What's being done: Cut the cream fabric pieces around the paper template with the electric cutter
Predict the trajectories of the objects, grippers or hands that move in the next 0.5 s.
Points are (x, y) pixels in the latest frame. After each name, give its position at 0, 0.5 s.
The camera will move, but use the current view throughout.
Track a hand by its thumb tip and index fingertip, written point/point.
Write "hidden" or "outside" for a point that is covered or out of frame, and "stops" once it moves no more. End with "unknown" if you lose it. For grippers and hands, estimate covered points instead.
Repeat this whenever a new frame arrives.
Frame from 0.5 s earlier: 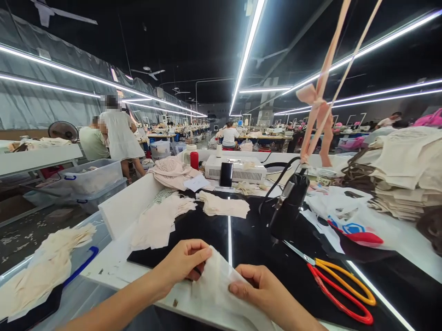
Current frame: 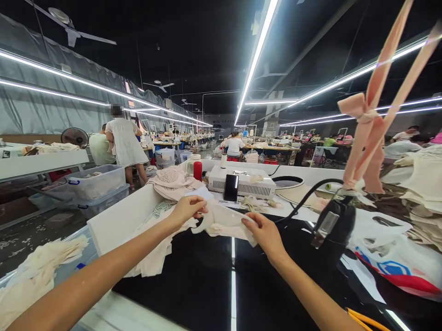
left hand: (212, 202)/(207, 208) (212, 227)/(215, 229)
right hand: (239, 218)/(242, 221) (241, 228)/(243, 224)

